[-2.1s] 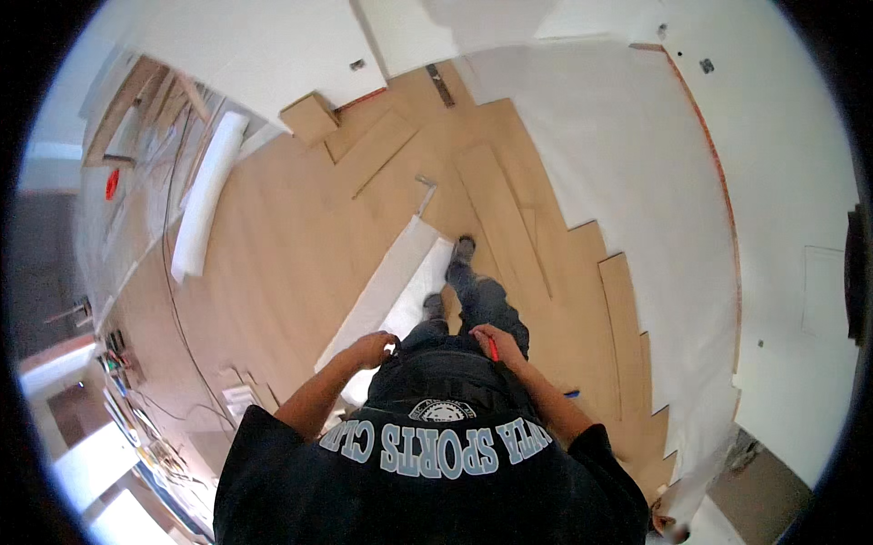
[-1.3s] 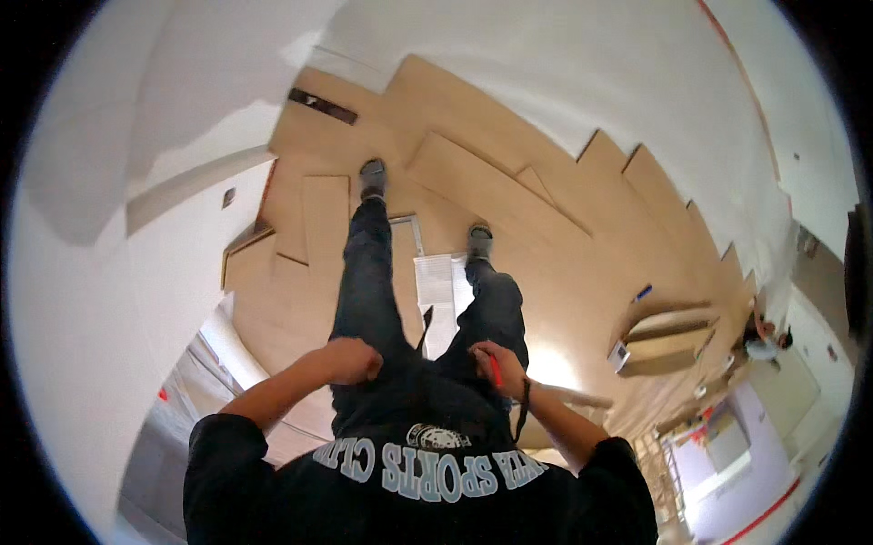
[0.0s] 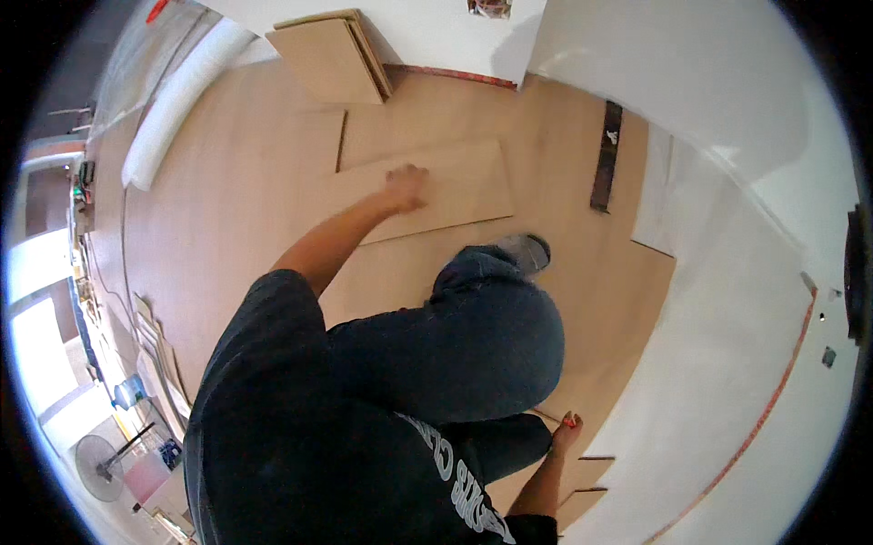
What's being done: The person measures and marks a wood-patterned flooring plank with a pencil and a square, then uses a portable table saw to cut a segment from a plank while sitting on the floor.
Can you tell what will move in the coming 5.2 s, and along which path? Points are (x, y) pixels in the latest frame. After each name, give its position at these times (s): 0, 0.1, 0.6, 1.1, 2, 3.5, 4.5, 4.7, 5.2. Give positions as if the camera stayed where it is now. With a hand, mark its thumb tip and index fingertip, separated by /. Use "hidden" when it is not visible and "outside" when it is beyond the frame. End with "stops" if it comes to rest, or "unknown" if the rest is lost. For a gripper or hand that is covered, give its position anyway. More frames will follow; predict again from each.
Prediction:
red pencil: (570, 421) (563, 442) (540, 427) (549, 407) (609, 360) (629, 312) (669, 294) stops
short wood-patterned plank: (423, 191) (436, 190) (457, 197) (618, 169) (622, 256) (642, 218) stops
left hand: (433, 203)/(434, 174) (425, 190)/(423, 148) (413, 202)/(411, 175) (584, 168)/(583, 145) (617, 234)/(615, 235) (651, 181)/(664, 186) stops
right hand: (570, 417)/(575, 418) (567, 430)/(574, 430) (550, 413)/(563, 411) (561, 397)/(571, 398) (616, 350)/(612, 350) (639, 303)/(638, 313) (673, 275)/(669, 276) stops

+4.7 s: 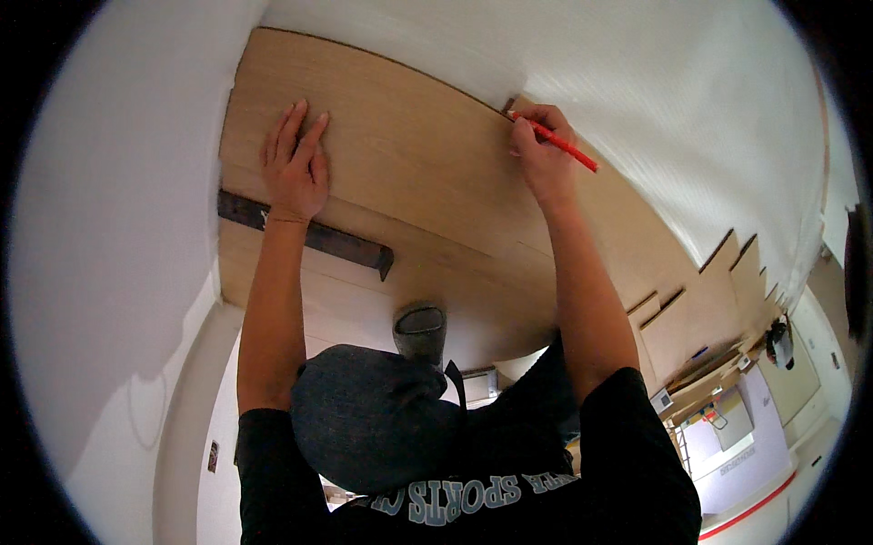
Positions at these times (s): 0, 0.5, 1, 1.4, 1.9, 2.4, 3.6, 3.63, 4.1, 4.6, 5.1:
red pencil: (554, 139) (550, 143) (552, 148) (548, 154) (554, 229) hidden (517, 301) (511, 304) (540, 302) (543, 305) (564, 310)
short wood-patterned plank: (396, 143) (396, 143) (396, 143) (398, 145) (409, 189) (439, 158) (490, 158) (495, 158) (502, 170) stops
metal try square: (490, 377) (490, 377) (490, 377) (490, 377) (490, 377) hidden (494, 342) (492, 343) (508, 338) (578, 233) (552, 213)
left hand: (314, 143)/(327, 116) (314, 145)/(326, 116) (313, 143)/(324, 115) (312, 145)/(322, 116) (308, 134)/(312, 105) (391, 180)/(387, 140) (455, 224)/(460, 188) (458, 224)/(466, 189) (467, 235)/(470, 200) (490, 252)/(501, 215) (490, 265)/(500, 249)
right hand: (519, 120)/(523, 118) (516, 123)/(518, 120) (515, 126)/(518, 125) (514, 132)/(518, 132) (516, 201)/(509, 204) (457, 378)/(455, 375) (508, 302)/(530, 285) (504, 303)/(525, 287) (541, 299)/(557, 284) (542, 299)/(543, 290) (555, 302)/(569, 283)

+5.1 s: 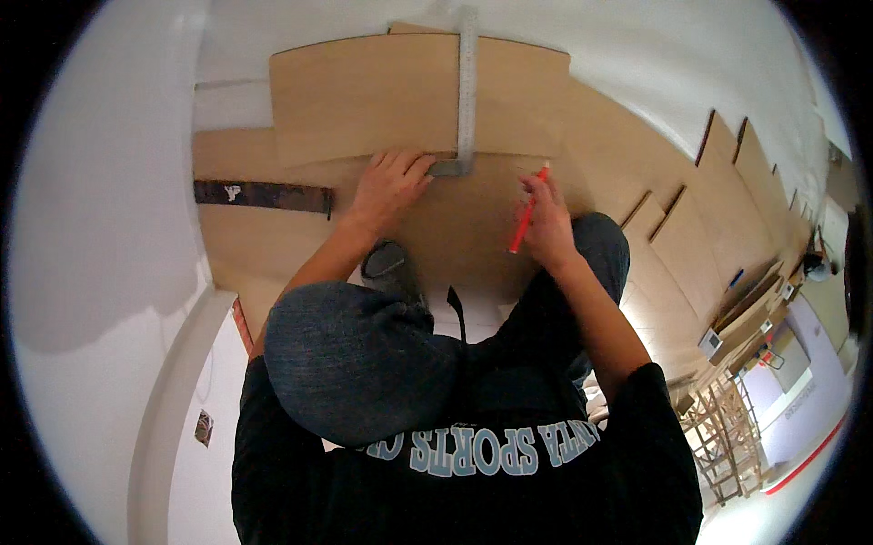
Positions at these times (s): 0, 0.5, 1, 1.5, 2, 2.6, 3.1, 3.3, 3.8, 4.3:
red pencil: (528, 213) (518, 231) (521, 229) (545, 202) (537, 85) (525, 71) (524, 74) (519, 96) (591, 192) (634, 292)
metal try square: (467, 109) (476, 105) (476, 102) (479, 94) (487, 90) (488, 89) (489, 90) (487, 91) (483, 98) (440, 146)
left hand: (428, 180)/(431, 161) (434, 171)/(436, 153) (437, 173)/(448, 127) (453, 173)/(477, 119) (460, 174)/(488, 119) (463, 173)/(490, 119) (462, 172)/(490, 120) (461, 172)/(489, 121) (453, 166)/(478, 117) (392, 209)/(427, 164)
right hand: (517, 207)/(522, 181) (510, 222)/(514, 198) (513, 217)/(518, 193) (534, 185)/(533, 177) (534, 78)/(531, 71) (523, 68)/(523, 60) (520, 74)/(518, 64) (519, 87)/(518, 80) (578, 202)/(575, 186) (614, 289)/(631, 290)

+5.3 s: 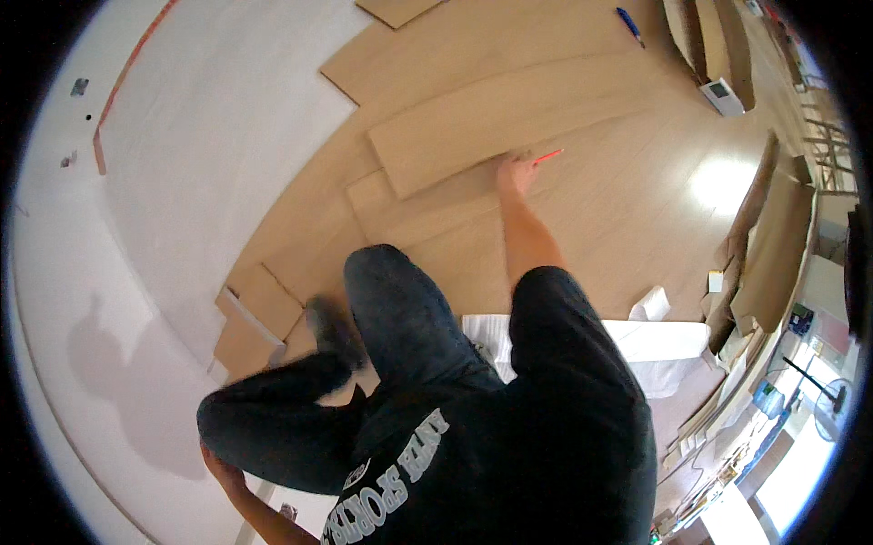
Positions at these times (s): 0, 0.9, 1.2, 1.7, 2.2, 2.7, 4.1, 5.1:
red pencil: (544, 158) (540, 203) (530, 201) (530, 201) (530, 201) (530, 201) (530, 201) hidden
long wood-patterned plank: (511, 120) (509, 112) (470, 104) (450, 129) (427, 134) (464, 122) (503, 61) (503, 61)
long wood-patterned plank: (402, 8) (402, 8) (402, 8) (402, 8) (402, 8) (402, 8) (402, 8) (362, 2)
left hand: (210, 436)/(208, 422) (405, 141)/(406, 149) (357, 131)/(362, 140) (340, 188)/(346, 196) (327, 209)/(326, 211) (369, 191)/(372, 186) (352, 35)/(354, 33) (230, 101)/(234, 100)
right hand: (511, 157)/(525, 154) (545, 195)/(542, 195) (516, 142)/(508, 139) (486, 171)/(474, 168) (407, 221)/(427, 202) (401, 234)/(426, 201) (446, 77)/(469, 66) (473, 22)/(461, 31)

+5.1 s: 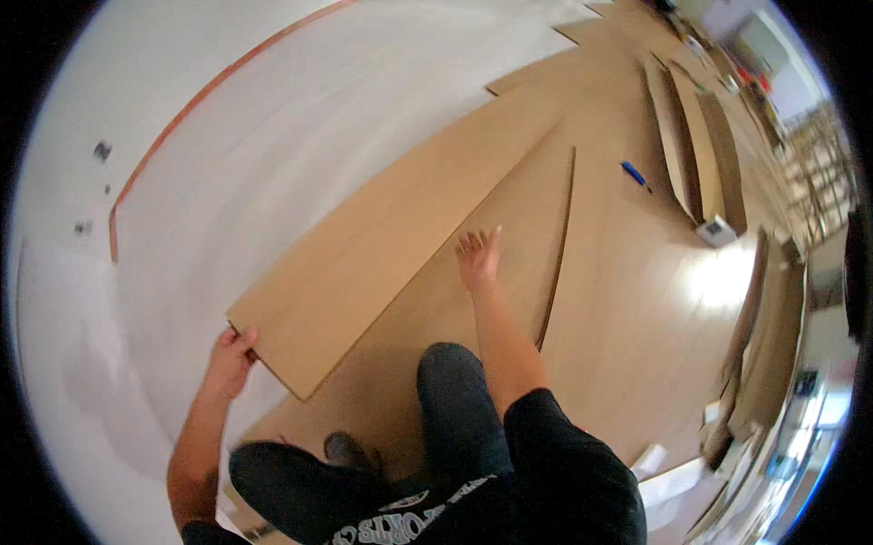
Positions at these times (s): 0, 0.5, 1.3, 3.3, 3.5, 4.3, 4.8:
red pencil: (541, 417) (541, 417) (541, 417) (541, 417) (541, 417) (541, 417) (571, 435)
long wood-patterned plank: (396, 232) (321, 314) (152, 361) (242, 404) (249, 402) (306, 350) (307, 356)
left hand: (260, 323)/(263, 313) (253, 452)/(245, 445) unknown
right hand: (501, 228)/(486, 229) (436, 219)/(420, 197) (288, 282)/(315, 232) (290, 309)/(302, 302) (293, 315)/(303, 310) (577, 361)/(584, 355) (562, 438)/(572, 438)

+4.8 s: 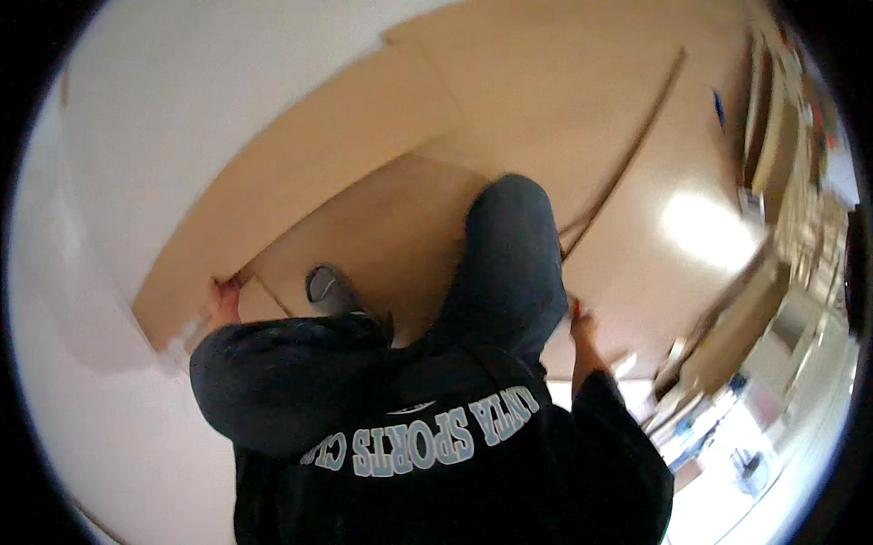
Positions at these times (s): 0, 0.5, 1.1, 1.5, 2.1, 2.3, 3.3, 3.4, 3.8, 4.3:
red pencil: (577, 312) (599, 164) (409, 25) (408, 26) (413, 25) (411, 26) (448, 96) (453, 95) (468, 93) (508, 120)
long wood-patterned plank: (293, 170) (310, 184) (326, 220) (331, 228) (333, 228) (332, 227) (256, 214) (251, 220) (237, 218) (295, 190)
left hand: (201, 272)/(206, 265) (218, 286)/(223, 281) (216, 306)/(221, 299) (215, 308)/(220, 301) (215, 307)/(220, 301) (215, 306)/(220, 299) (228, 283)/(235, 282) (229, 313)/(236, 314) (290, 363)/(276, 357) (269, 405)/(260, 402)
right hand: (564, 311)/(571, 314) (578, 164)/(577, 165) (394, 48)/(397, 45) (395, 49)/(396, 47) (400, 48)/(401, 47) (399, 50)/(399, 49) (460, 85)/(464, 74) (464, 86)/(471, 77) (469, 82)/(473, 78) (491, 108)/(496, 88)

